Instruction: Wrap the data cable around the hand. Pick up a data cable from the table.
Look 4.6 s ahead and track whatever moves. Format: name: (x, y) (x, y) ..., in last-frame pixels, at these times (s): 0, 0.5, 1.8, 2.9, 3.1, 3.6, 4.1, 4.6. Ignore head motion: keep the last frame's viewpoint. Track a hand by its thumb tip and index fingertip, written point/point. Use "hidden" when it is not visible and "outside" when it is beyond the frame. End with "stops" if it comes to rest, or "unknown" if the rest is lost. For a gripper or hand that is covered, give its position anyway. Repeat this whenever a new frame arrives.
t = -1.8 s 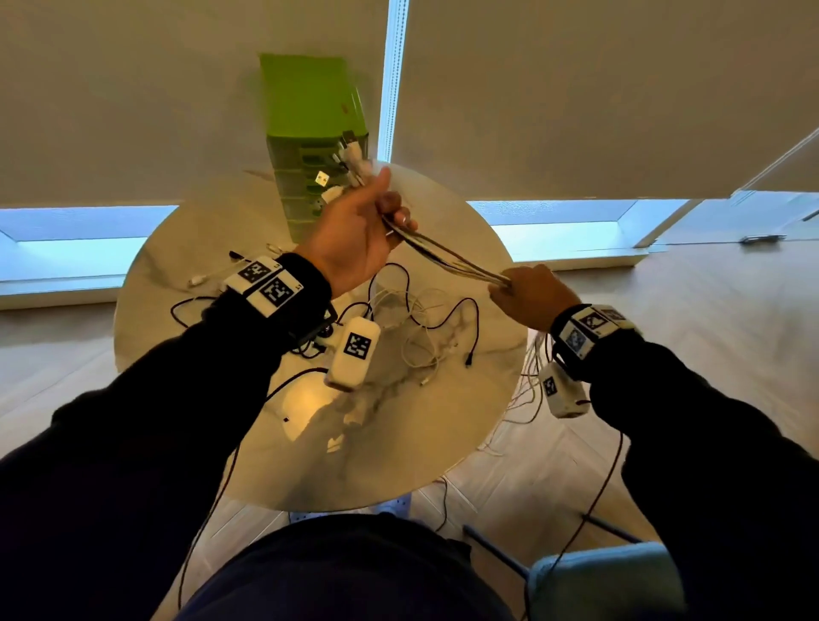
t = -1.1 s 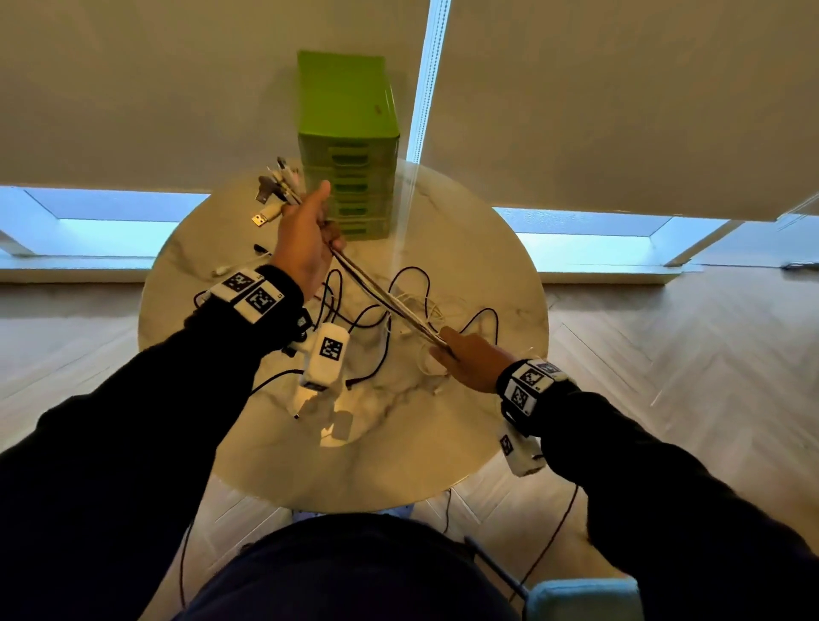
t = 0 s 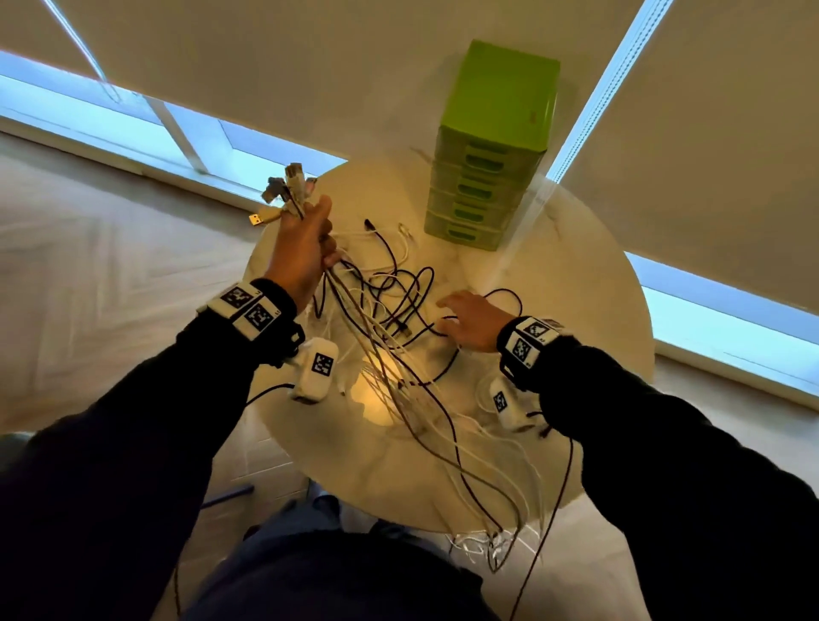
bundle of data cables: (361, 327) (341, 296) (367, 304) (348, 271) (322, 255) (360, 287) (333, 236) (352, 285)
thin white data cable: (442, 323) (435, 300) (406, 207) (393, 246) (394, 229) (394, 228) (396, 236) (413, 225)
left hand: (326, 200)/(323, 195) (331, 195)/(319, 203) (379, 195)/(386, 212) (317, 119)/(353, 148) (283, 90)/(321, 127) (383, 179)/(393, 223) (308, 92)/(313, 117) (390, 171)/(385, 207)
right hand: (436, 323)/(439, 307) (426, 264)/(430, 272) (404, 179)/(406, 184) (413, 270)/(417, 286) (437, 263)/(441, 276) (377, 225)/(379, 231) (445, 283)/(450, 296) (434, 211)/(435, 231)

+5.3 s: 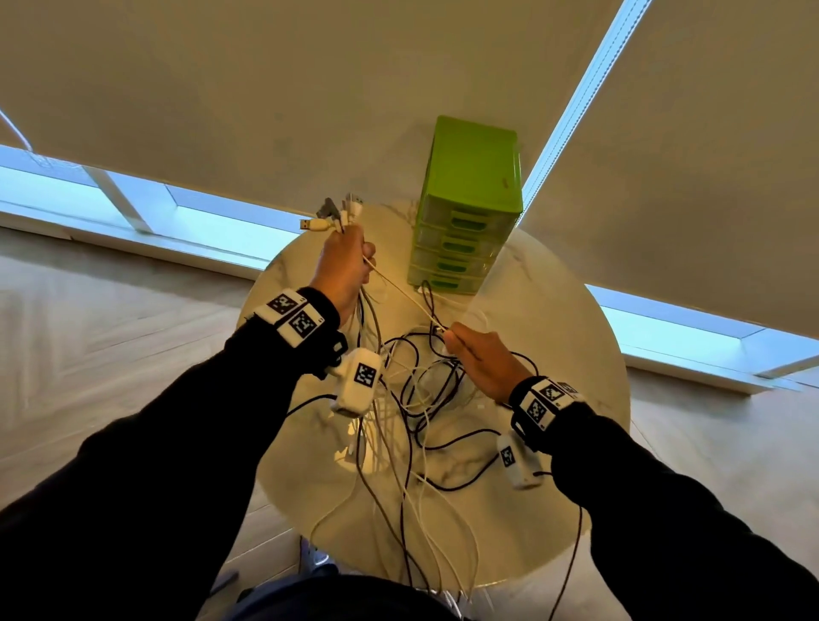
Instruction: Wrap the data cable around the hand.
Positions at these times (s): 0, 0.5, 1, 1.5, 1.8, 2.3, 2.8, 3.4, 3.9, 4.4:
bundle of data cables: (366, 333) (359, 327) (388, 376) (396, 363) (360, 343) (434, 373) (490, 385) (541, 403) (520, 388) (523, 391)
thin white data cable: (412, 301) (414, 297) (442, 288) (436, 305) (400, 294) (469, 327) (576, 334) (574, 386) (655, 521) (546, 402)
left hand: (355, 234)/(359, 240) (323, 207)/(324, 222) (430, 263)/(430, 296) (421, 254)/(421, 281) (382, 223)/(380, 253) (490, 271)/(486, 285) (531, 286)/(533, 308) (586, 323)/(590, 335) (558, 285)/(567, 306) (560, 283)/(565, 310)
right hand: (447, 334)/(454, 354) (466, 324)/(472, 347) (454, 290)/(453, 308) (445, 319)/(449, 339) (467, 331)/(462, 338) (466, 323)/(466, 301) (596, 361)/(600, 370) (539, 424)/(534, 395) (613, 449)/(637, 484) (524, 412)/(528, 413)

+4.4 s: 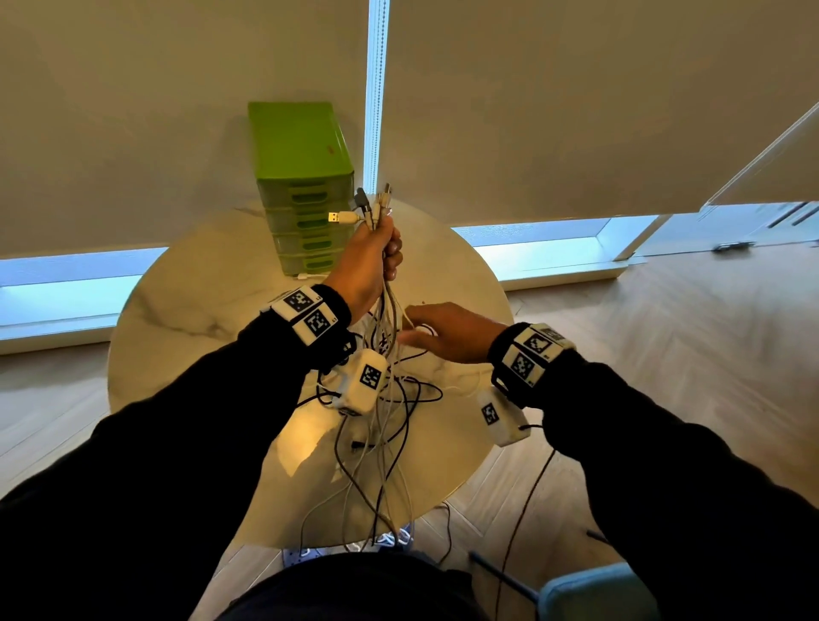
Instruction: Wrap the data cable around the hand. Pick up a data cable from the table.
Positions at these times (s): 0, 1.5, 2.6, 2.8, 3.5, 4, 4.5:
bundle of data cables: (389, 320) (524, 264) (585, 265) (595, 262) (659, 277) (570, 293) (480, 287)
left hand: (385, 216)/(394, 237) (490, 148)/(496, 180) (616, 218)/(611, 242) (594, 286)/(579, 264) (597, 364)/(592, 333) (581, 238)/(579, 283) (476, 201)/(467, 220)
right hand: (399, 338)/(407, 340) (571, 328)/(597, 355) (562, 270)/(562, 286) (581, 253)/(582, 262) (642, 231)/(650, 247) (539, 336)/(574, 330) (523, 370)/(529, 368)

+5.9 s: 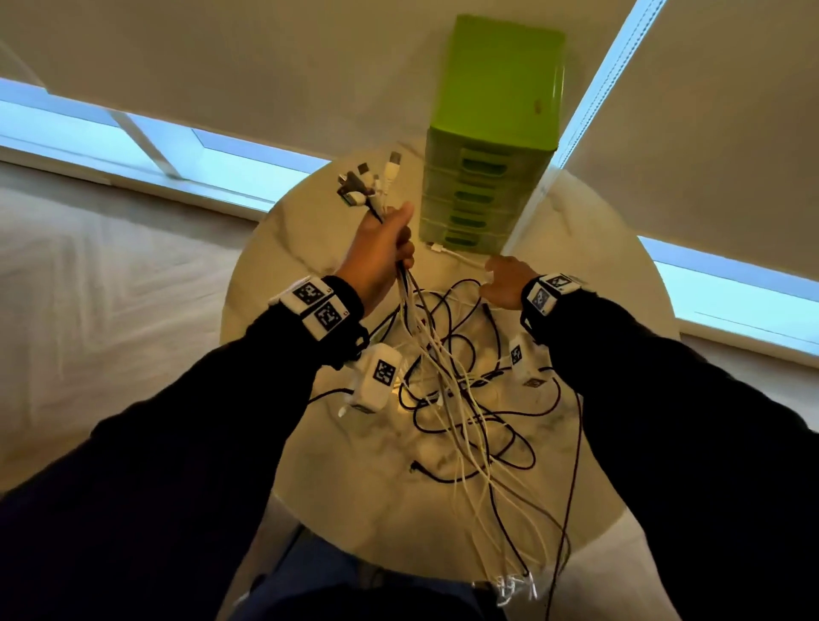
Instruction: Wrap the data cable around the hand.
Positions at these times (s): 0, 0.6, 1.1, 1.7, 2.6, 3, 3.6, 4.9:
bundle of data cables: (420, 320) (409, 344) (425, 361) (417, 347) (396, 363) (404, 350) (317, 309) (367, 348)
white USB data cable: (476, 264) (486, 239) (426, 307) (443, 336) (439, 270) (423, 288) (418, 270) (437, 220)
left hand: (408, 209)/(397, 221) (403, 261)/(380, 257) (414, 237)/(428, 262) (392, 177)/(399, 224) (404, 214)/(425, 261) (410, 211)/(426, 248) (241, 87)/(269, 148) (437, 240)/(424, 256)
right hand: (479, 289)/(490, 266) (493, 242)/(491, 256) (421, 304)/(420, 307) (456, 332)/(468, 356) (436, 268)/(428, 290) (419, 300)/(424, 316) (498, 290)/(494, 321) (457, 200)/(452, 222)

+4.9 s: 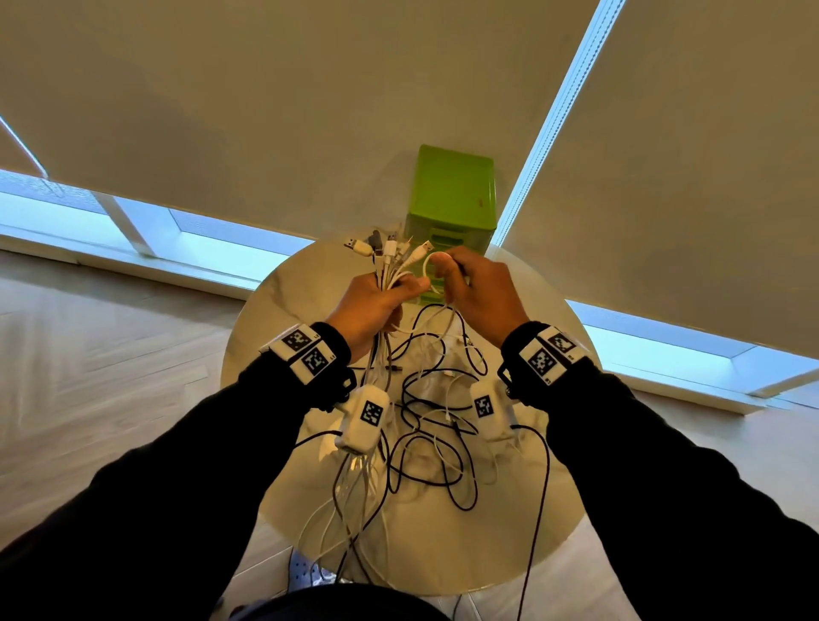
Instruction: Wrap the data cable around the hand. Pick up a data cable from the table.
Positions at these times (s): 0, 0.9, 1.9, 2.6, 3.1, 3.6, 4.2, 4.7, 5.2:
bundle of data cables: (377, 359) (337, 308) (376, 365) (361, 342) (382, 347) (362, 346) (381, 358) (482, 381) (581, 406)
white USB data cable: (430, 262) (418, 208) (470, 257) (409, 268) (427, 271) (412, 276) (429, 281) (548, 324) (655, 382)
left hand: (426, 279)/(418, 290) (353, 196)/(346, 210) (435, 290)/(435, 291) (385, 240)/(385, 255) (402, 254)/(398, 272) (383, 252)/(380, 267) (410, 265)/(415, 273) (533, 299)/(533, 311) (649, 313)/(646, 339)
right hand: (439, 253)/(435, 269) (458, 298)/(450, 310) (442, 310)/(423, 303) (431, 304)/(418, 308) (395, 300)/(386, 314) (421, 301)/(413, 312) (418, 315)/(421, 274) (537, 325)/(526, 332) (670, 469)/(665, 480)

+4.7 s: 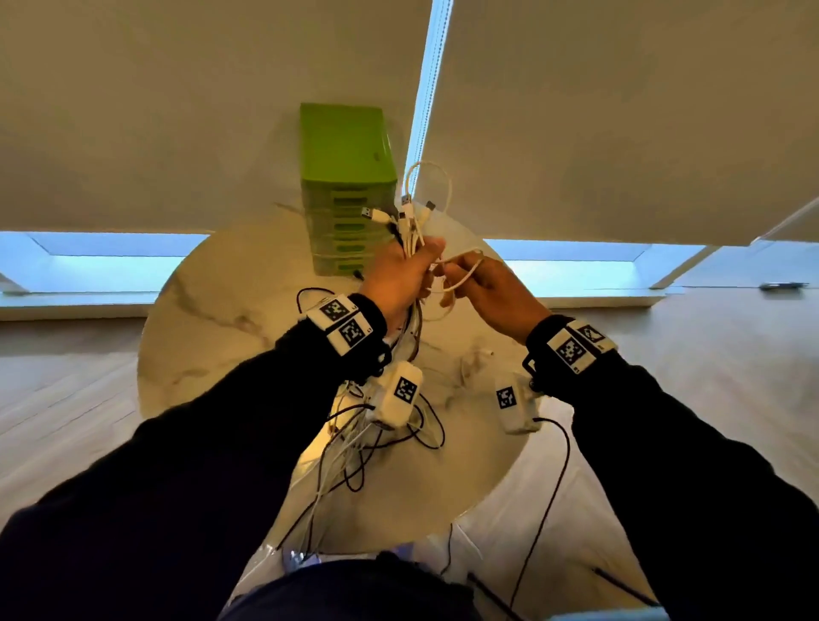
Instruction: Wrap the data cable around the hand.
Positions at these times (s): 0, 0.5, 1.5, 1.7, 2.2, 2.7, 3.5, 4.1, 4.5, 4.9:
bundle of data cables: (409, 333) (503, 332) (520, 346) (536, 347) (528, 362) (506, 350) (544, 296) (434, 346) (395, 346) (407, 349)
white USB data cable: (458, 262) (563, 294) (591, 330) (605, 361) (543, 331) (602, 386) hidden hidden hidden hidden
left hand: (439, 242)/(441, 253) (544, 231)/(546, 256) (539, 243)/(547, 270) (567, 248)/(572, 276) (553, 264)/(561, 293) (504, 249)/(505, 279) (514, 219)/(529, 232) (414, 223)/(423, 241) (358, 208)/(370, 218) (390, 238)/(394, 248)
right hand: (449, 266)/(441, 276) (591, 367)/(588, 378) (614, 309)/(608, 323) (628, 383)/(622, 397) (533, 340)/(531, 330) (622, 443)/(638, 421) (607, 343)/(628, 369) (453, 455)/(476, 433) (433, 370)/(431, 390) (453, 383)/(474, 381)

